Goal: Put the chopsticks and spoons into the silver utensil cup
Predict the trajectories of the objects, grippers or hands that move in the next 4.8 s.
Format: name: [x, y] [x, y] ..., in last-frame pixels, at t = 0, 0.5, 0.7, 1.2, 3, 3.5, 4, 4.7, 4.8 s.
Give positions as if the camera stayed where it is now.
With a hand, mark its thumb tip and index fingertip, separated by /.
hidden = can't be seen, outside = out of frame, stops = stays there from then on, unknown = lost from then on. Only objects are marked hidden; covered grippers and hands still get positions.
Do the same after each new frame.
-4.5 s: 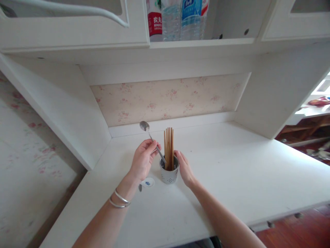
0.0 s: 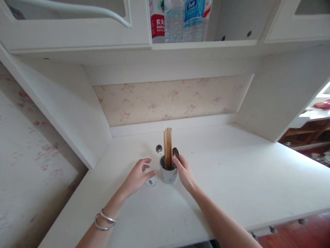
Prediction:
silver utensil cup: [169, 172] [169, 171] [170, 171] [170, 172] [214, 143] [214, 143] [211, 143] stops
bunch of wooden chopsticks: [168, 148] [168, 148] [168, 148] [168, 148] [219, 124] stops
slim metal spoon with a small round bowl: [162, 156] [162, 156] [162, 156] hidden [211, 130] stops
metal spoon with a large oval bowl: [175, 156] [175, 156] [175, 156] [175, 156] [222, 134] stops
white ceramic spoon: [150, 182] [149, 179] [145, 178] [167, 156] [216, 136] stops
left hand: [155, 170]/[152, 160] [150, 180]/[151, 182] [149, 171]/[149, 173] [166, 148]/[165, 148] [155, 168]/[154, 165] [156, 168]/[155, 165] [156, 169]/[155, 166] [156, 171]/[158, 173] [157, 172]/[159, 175]
right hand: [175, 157]/[171, 158] [175, 156]/[172, 158] [176, 156]/[172, 158] [177, 156]/[172, 156] [209, 141]/[213, 136] [209, 144]/[219, 136] [214, 145]/[241, 134] [152, 172]/[151, 170] [154, 172]/[153, 171]

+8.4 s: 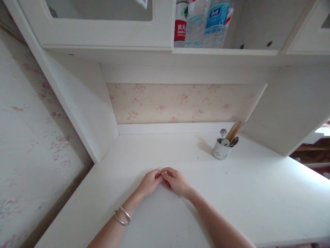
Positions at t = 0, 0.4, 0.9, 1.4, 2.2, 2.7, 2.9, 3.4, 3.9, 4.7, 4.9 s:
silver utensil cup: [221, 149] [221, 149] [221, 149] [221, 149] [221, 149] [212, 150] [192, 163] [162, 181] [163, 168] [162, 188] [170, 187]
bunch of wooden chopsticks: [233, 132] [233, 132] [233, 132] [233, 132] [233, 132] [220, 132] [187, 140] [141, 163] [140, 163] [145, 172] [149, 169]
slim metal spoon with a small round bowl: [222, 136] [222, 136] [222, 136] [222, 136] [222, 136] [210, 136] [183, 145] hidden hidden hidden hidden
metal spoon with a large oval bowl: [233, 143] [233, 143] [233, 143] [233, 143] [233, 143] [222, 141] [196, 146] hidden hidden hidden hidden
white ceramic spoon: [225, 143] [225, 143] [225, 143] [225, 143] [225, 143] [216, 142] [192, 149] [168, 158] [150, 165] [122, 159] [122, 159]
left hand: [164, 175]/[165, 179] [164, 175]/[165, 179] [164, 175]/[165, 179] [164, 175]/[165, 179] [165, 175]/[165, 180] [163, 170]/[163, 170] [155, 160]/[157, 157] [138, 156]/[145, 156] [137, 158]/[143, 157] [145, 159]/[143, 158] [146, 152]/[144, 152]
right hand: [162, 173]/[160, 176] [162, 173]/[160, 176] [162, 173]/[160, 176] [162, 173]/[160, 176] [218, 155]/[234, 155] [206, 149]/[213, 147] [190, 163]/[190, 159] [160, 181]/[158, 177] [162, 161]/[163, 170] [163, 183]/[160, 188] [173, 184]/[166, 187]

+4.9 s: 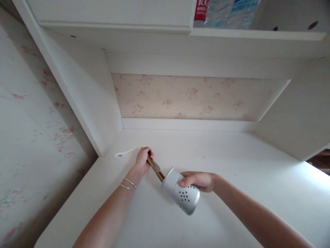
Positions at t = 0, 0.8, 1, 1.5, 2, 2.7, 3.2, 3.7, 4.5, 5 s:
silver utensil cup: [181, 192] [192, 178] [192, 176] [191, 178] [191, 178] [174, 133] [170, 131] [166, 129] stops
bunch of wooden chopsticks: [155, 167] [136, 133] [131, 136] [141, 139] [140, 143] [139, 140] stops
white ceramic spoon: [125, 152] [125, 152] [125, 152] [125, 152] [125, 152] [133, 159] [134, 145] [135, 143] [138, 145] [138, 145]
left hand: [151, 148]/[149, 149] [159, 133]/[154, 133] [156, 130]/[152, 132] [149, 122]/[144, 125] [149, 128]/[147, 130] [133, 154]/[135, 152] [142, 148]/[143, 144] [146, 147]/[146, 144] [180, 171]/[182, 172] [180, 172]/[182, 174]
right hand: [181, 186]/[173, 187] [195, 176]/[183, 174] [195, 175]/[183, 173] [194, 177]/[182, 173] [193, 176]/[182, 172] [170, 136]/[176, 131] unknown

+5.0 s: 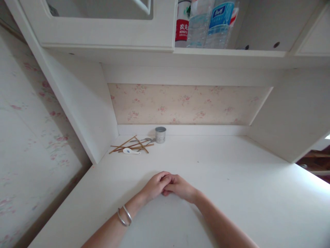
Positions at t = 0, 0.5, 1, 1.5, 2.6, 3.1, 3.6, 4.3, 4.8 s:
bunch of wooden chopsticks: [133, 145] [133, 145] [133, 145] [133, 145] [133, 146] [133, 147] [134, 147] [136, 165] [133, 170]
slim metal spoon with a small round bowl: [140, 141] [140, 141] [140, 141] [140, 141] [145, 139] [146, 140] [146, 140] [152, 158] [151, 170]
metal spoon with a large oval bowl: [147, 143] [147, 143] [147, 143] [147, 143] [148, 143] [148, 143] [148, 143] [156, 173] [155, 180]
white ceramic spoon: [131, 152] [131, 152] [131, 152] [131, 152] [135, 152] [137, 154] [134, 162] [127, 178] [123, 186]
left hand: [171, 177]/[174, 179] [171, 177]/[174, 179] [171, 177]/[174, 179] [171, 177]/[174, 179] [147, 140]/[141, 136] [150, 142]/[145, 139] [149, 143]/[144, 138] [153, 172]/[152, 162] [151, 179]/[150, 168]
right hand: [164, 190]/[162, 189] [164, 190]/[161, 189] [164, 190]/[161, 190] [164, 191]/[162, 191] [162, 185]/[161, 185] [161, 185]/[160, 185] [160, 184]/[160, 184] [160, 183]/[160, 184] [161, 148]/[162, 145]

